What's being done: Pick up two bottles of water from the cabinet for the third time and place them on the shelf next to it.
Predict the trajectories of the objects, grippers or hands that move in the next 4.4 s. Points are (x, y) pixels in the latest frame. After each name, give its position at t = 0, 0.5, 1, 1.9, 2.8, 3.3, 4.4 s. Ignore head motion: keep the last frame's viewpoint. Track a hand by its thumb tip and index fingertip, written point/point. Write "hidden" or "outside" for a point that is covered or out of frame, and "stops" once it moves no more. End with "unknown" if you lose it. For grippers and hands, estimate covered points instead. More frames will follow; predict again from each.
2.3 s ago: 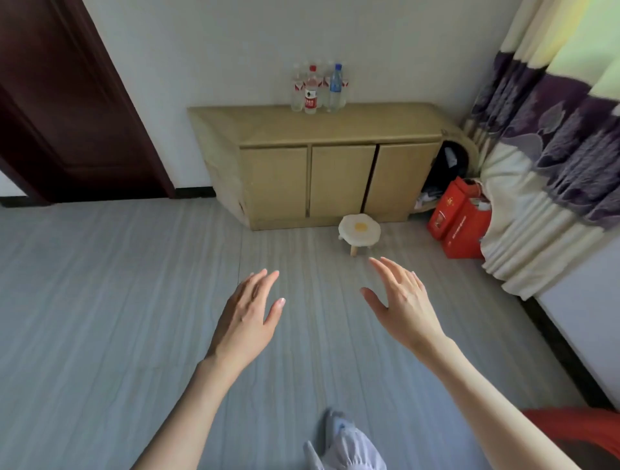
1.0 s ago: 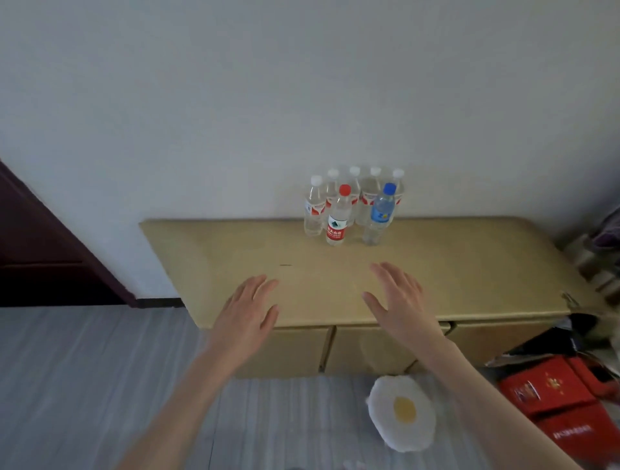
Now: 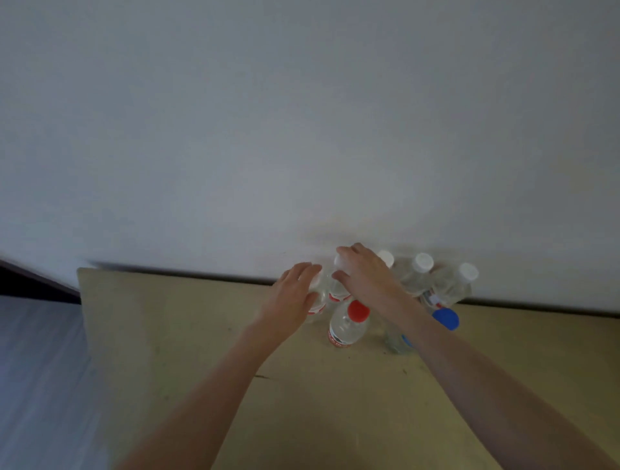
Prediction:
white-capped water bottle with red and white label: (316, 298) (281, 307) (201, 369) outside hidden hidden hidden
white-capped water bottle with red and white label: (338, 281) (312, 287) (208, 416) hidden hidden hidden hidden
left hand: (312, 294)/(318, 264) (267, 305)/(262, 286) (180, 366)/(186, 335) unknown
right hand: (333, 272)/(338, 255) (315, 273)/(313, 258) (267, 361)/(284, 330) unknown

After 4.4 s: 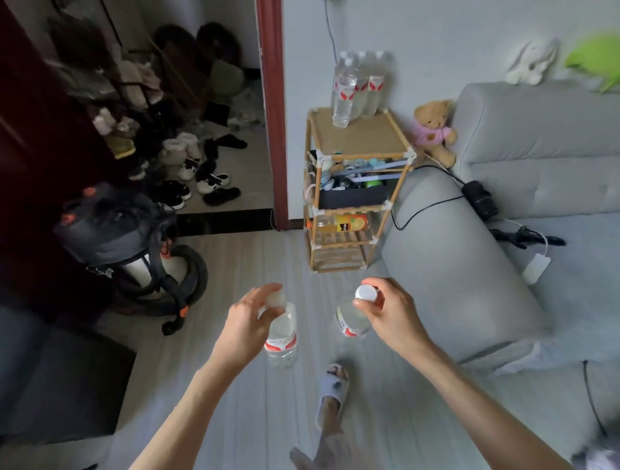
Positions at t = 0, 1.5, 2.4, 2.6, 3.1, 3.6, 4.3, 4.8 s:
white-capped water bottle with red and white label: (281, 331) (362, 97) (367, 90) (369, 89) (368, 89) stops
white-capped water bottle with red and white label: (355, 315) (389, 91) (388, 84) (387, 85) (386, 84) (388, 82) (381, 87) (380, 88)
left hand: (279, 308)/(281, 287) (367, 72)/(369, 63) (370, 67)/(376, 60) (378, 62)/(371, 64) (375, 63)/(372, 57) (378, 64)/(373, 57) (373, 62)/(368, 57) (372, 65)/(366, 58)
right hand: (357, 301)/(362, 286) (390, 68)/(390, 64) (391, 64)/(386, 55) (387, 66)/(390, 61) (387, 65)/(390, 61) (387, 66)/(390, 59) (381, 75)/(381, 66) (380, 76)/(381, 68)

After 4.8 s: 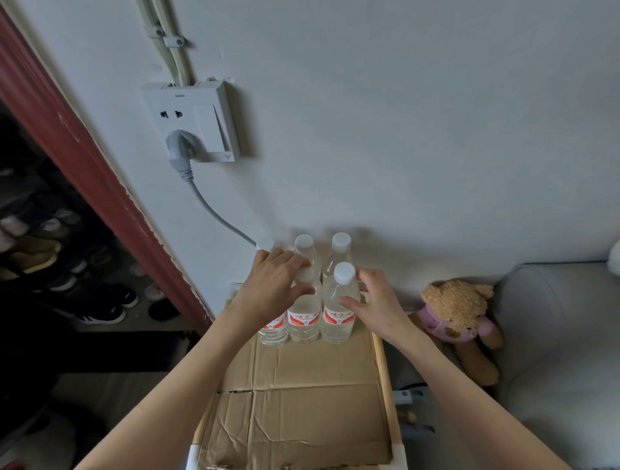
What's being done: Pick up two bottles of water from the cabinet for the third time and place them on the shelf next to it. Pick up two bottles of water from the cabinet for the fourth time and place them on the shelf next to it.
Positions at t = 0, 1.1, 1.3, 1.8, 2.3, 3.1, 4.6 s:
left hand: (315, 284)/(306, 262) (254, 409)/(243, 355) outside unknown
right hand: (335, 297)/(343, 270) (289, 407)/(295, 344) outside/(251, 435) outside unknown

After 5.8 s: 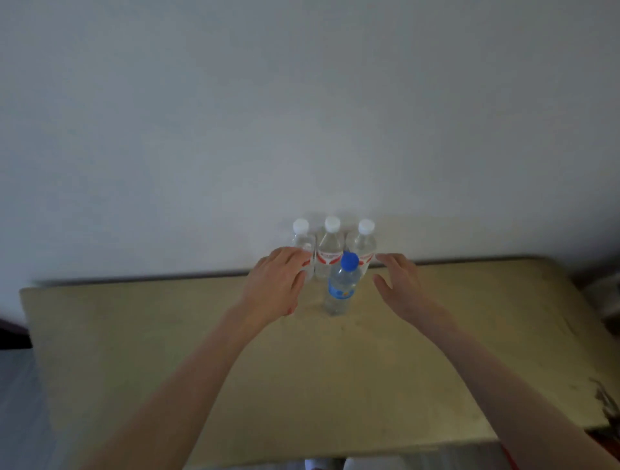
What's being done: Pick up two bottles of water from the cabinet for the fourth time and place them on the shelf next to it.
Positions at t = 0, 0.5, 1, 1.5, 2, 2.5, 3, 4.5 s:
white-capped water bottle with red and white label: (329, 248) (333, 248) (338, 250) (430, 170) outside hidden hidden hidden
white-capped water bottle with red and white label: (361, 247) (358, 251) (365, 256) (478, 225) outside hidden hidden hidden
left hand: (300, 270)/(306, 256) (336, 233)/(336, 211) (344, 233)/(343, 219) (463, 115)/(466, 71) outside unknown
right hand: (377, 281)/(379, 262) (356, 236)/(365, 217) (365, 244)/(372, 228) (517, 178)/(523, 165) unknown

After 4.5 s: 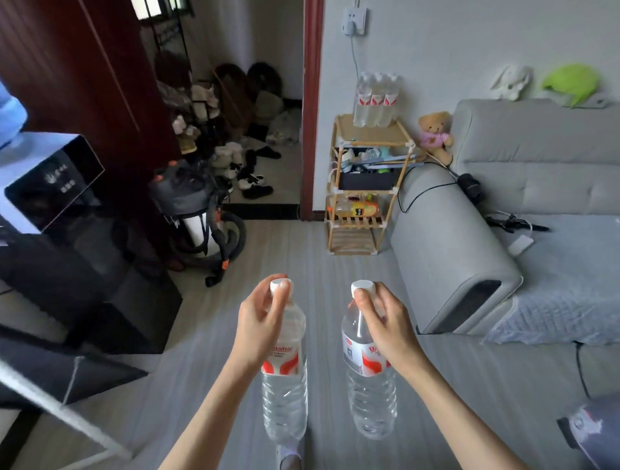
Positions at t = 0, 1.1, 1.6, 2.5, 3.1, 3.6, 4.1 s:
white-capped water bottle with red and white label: (284, 363) (363, 92) (364, 65) (380, 60) (378, 66) (374, 76) (371, 81)
white-capped water bottle with red and white label: (368, 360) (396, 87) (386, 60) (390, 60) (389, 68) (388, 70) (387, 74)
left hand: (287, 281)/(294, 282) (356, 92)/(360, 93) (364, 67)/(366, 69) (376, 75)/(372, 74) (375, 85)/(370, 80) (373, 95)/(366, 92) (370, 104)/(359, 95)
right hand: (355, 289)/(355, 300) (391, 91)/(391, 104) (387, 66)/(385, 75) (382, 80)/(382, 77) (382, 90)/(382, 84) (382, 95)/(384, 89) (378, 106)/(387, 90)

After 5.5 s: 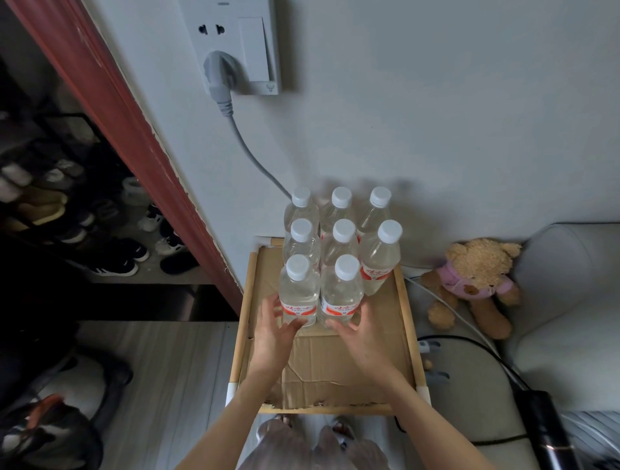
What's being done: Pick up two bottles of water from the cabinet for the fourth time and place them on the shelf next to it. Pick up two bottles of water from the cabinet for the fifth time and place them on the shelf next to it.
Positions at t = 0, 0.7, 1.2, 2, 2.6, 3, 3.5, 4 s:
white-capped water bottle with red and white label: (299, 294) (299, 300) (299, 317) hidden hidden hidden hidden hidden
white-capped water bottle with red and white label: (342, 292) (344, 298) (343, 314) hidden hidden hidden hidden hidden
left hand: (305, 317)/(287, 297) (307, 328)/(285, 295) outside unknown
right hand: (323, 319)/(345, 289) (326, 331)/(351, 294) outside/(274, 398) unknown

